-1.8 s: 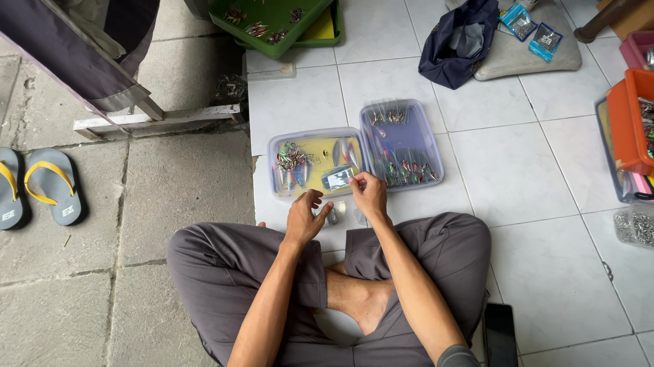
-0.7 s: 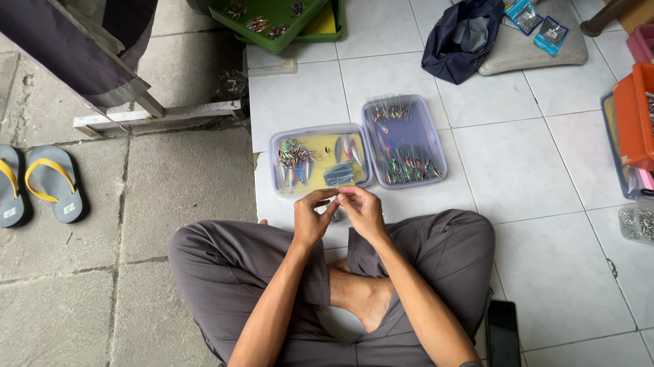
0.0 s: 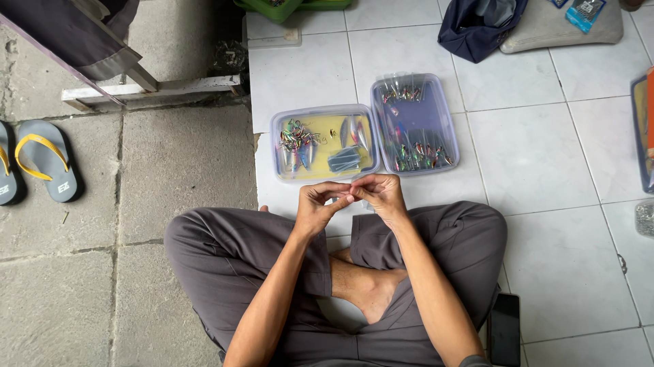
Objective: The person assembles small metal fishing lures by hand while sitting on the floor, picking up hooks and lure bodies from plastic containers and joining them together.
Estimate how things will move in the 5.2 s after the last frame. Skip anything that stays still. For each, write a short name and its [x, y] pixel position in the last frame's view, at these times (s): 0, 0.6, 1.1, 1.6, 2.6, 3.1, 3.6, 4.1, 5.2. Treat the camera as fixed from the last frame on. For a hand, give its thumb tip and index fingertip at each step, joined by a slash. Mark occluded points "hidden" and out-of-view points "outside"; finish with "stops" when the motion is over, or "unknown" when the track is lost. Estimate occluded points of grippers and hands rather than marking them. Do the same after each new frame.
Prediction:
small clear plastic bag: [349, 192] [347, 179] [344, 175] [343, 172] [340, 173] [337, 171] [337, 171] [339, 180] [327, 189]
left hand: [357, 199]/[352, 184] [349, 186]/[347, 179] [345, 180]/[344, 174] [345, 179]/[344, 177] [346, 180]/[342, 178] [342, 178]/[340, 176] [344, 178]/[341, 177] [342, 184]/[342, 186] [310, 167]/[321, 169]
right hand: [349, 187]/[351, 183] [348, 183]/[350, 177] [348, 178]/[344, 171] [348, 178]/[343, 170] [346, 181]/[341, 173] [346, 179]/[341, 169] [343, 183]/[341, 171] [347, 187]/[344, 178] [331, 195]/[329, 194]

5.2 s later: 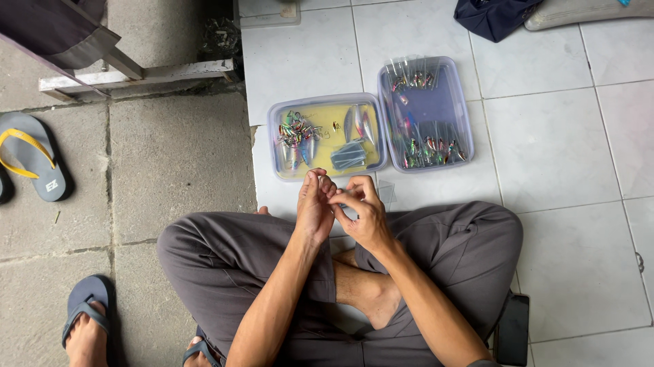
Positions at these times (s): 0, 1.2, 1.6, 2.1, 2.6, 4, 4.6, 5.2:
small clear plastic bag: [329, 196] [323, 201] [318, 199] [318, 200] [322, 202] [309, 190] [318, 196] [322, 197]
small metal jig hook lure: [335, 125] [335, 125] [335, 125] [335, 125] [335, 125] [339, 161] [342, 194] [325, 202]
left hand: [310, 171]/[323, 172] [299, 176]/[308, 185] [294, 171]/[301, 184] [298, 167]/[306, 180] [305, 169]/[311, 182] [284, 163]/[295, 169] [302, 166]/[311, 174] [295, 168]/[309, 174]
right hand: [333, 202]/[332, 202] [328, 202]/[334, 208] [326, 205]/[320, 200] [318, 215]/[316, 202] [309, 226]/[317, 199] [342, 163]/[341, 157] [345, 192]/[346, 187] [328, 204]/[331, 198]

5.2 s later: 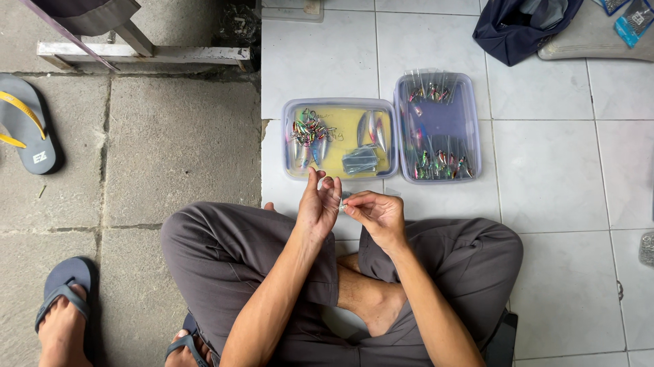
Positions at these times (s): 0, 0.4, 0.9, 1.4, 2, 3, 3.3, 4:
small clear plastic bag: [333, 200] [331, 195] [339, 187] [347, 185] [351, 186] stops
small metal jig hook lure: [342, 206] [337, 206] [346, 201] [352, 205] [368, 191] stops
left hand: [310, 168]/[322, 175] [309, 167]/[321, 174] [339, 173]/[333, 163] [357, 185]/[348, 160] [347, 178]/[347, 160] [351, 179]/[347, 159] stops
right hand: [344, 208]/[347, 202] [342, 207]/[334, 207] [349, 201]/[342, 189] [354, 209]/[352, 185] [370, 193]/[375, 186] [369, 189]/[370, 190] [377, 185]/[376, 187] [374, 188]/[371, 191]

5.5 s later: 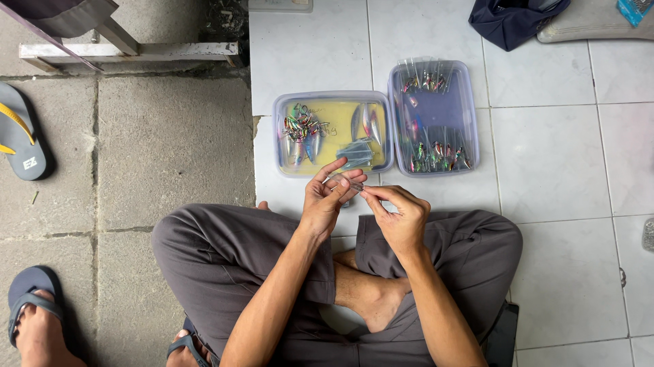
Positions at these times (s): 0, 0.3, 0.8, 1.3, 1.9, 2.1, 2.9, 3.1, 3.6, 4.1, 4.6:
small clear plastic bag: [346, 183] [348, 184] [349, 186] [358, 187] [425, 79] [413, 76] hidden hidden hidden hidden hidden
small metal jig hook lure: [359, 189] [361, 189] [360, 193] [367, 188] [424, 86] [411, 83] hidden hidden hidden hidden hidden
small clear plastic bag: hidden hidden hidden hidden hidden hidden [360, 151] [361, 149] [354, 180] [359, 178] [361, 180]
left hand: [348, 179]/[345, 159] [348, 181]/[345, 156] [351, 192]/[340, 151] [357, 187]/[350, 166] [361, 188]/[351, 170] [358, 183]/[349, 171] [323, 166]/[323, 166] [325, 167]/[326, 167] [339, 175]/[342, 166] [360, 188]/[363, 175] [364, 193]/[364, 180]
right hand: [367, 187]/[364, 190] [366, 188]/[363, 192] [372, 190]/[375, 179] [363, 191]/[370, 178] [434, 72]/[431, 65] [422, 69]/[418, 65] [365, 158]/[375, 147] [368, 155]/[373, 153] [363, 182]/[368, 175] [360, 183]/[363, 173] [358, 187]/[363, 179]

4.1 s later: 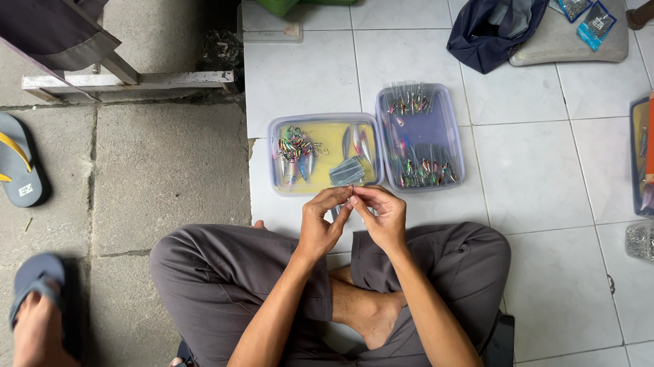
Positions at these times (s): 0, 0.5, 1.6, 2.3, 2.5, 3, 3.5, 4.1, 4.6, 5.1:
small clear plastic bag: [350, 194] [353, 195] [341, 203] [327, 210] [333, 212] [326, 212] [325, 217] [320, 215] stops
left hand: [352, 203]/[354, 190] [356, 207]/[356, 195] [335, 197]/[333, 174] [306, 186]/[317, 188] [313, 189]/[324, 192] [310, 187]/[323, 184] [297, 183]/[312, 189] [297, 184]/[309, 190] [294, 180]/[307, 186] [299, 182]/[311, 190]
right hand: [351, 198]/[354, 188] [350, 202]/[354, 194] [342, 214]/[348, 203] [329, 214]/[344, 204] [329, 217]/[345, 205] [334, 212]/[331, 214] [330, 216]/[334, 223] [325, 214]/[337, 221] [326, 219]/[316, 211] [302, 250]/[310, 211]

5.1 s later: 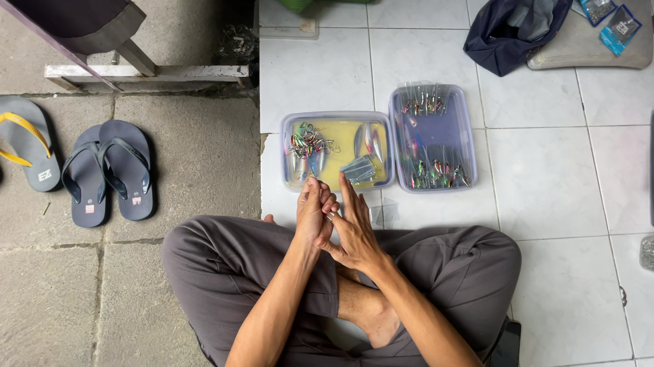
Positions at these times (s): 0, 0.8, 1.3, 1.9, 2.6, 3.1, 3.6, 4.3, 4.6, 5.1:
small clear plastic bag: [328, 212] [296, 198] [301, 197] [306, 199] [310, 196] [328, 200] [332, 198] [310, 203] stops
small metal jig hook lure: hidden [325, 144] [331, 149] [348, 192] [332, 213] [348, 202] [350, 196] [314, 224] stops
left hand: [312, 177]/[323, 186] [267, 171]/[283, 173] [274, 169]/[289, 172] [280, 173]/[294, 174] [309, 171]/[312, 176] [350, 199]/[346, 184] [343, 191]/[345, 183] [290, 170]/[311, 172] [282, 171]/[305, 173] [283, 171]/[305, 175]
right hand: [313, 245]/[321, 207] [331, 144]/[328, 140] [334, 151]/[334, 147] [347, 195]/[349, 181] [335, 213]/[331, 209] [353, 201]/[359, 192] [356, 196]/[352, 192] [322, 216]/[318, 217] [318, 219]/[315, 221] [318, 220]/[317, 222]

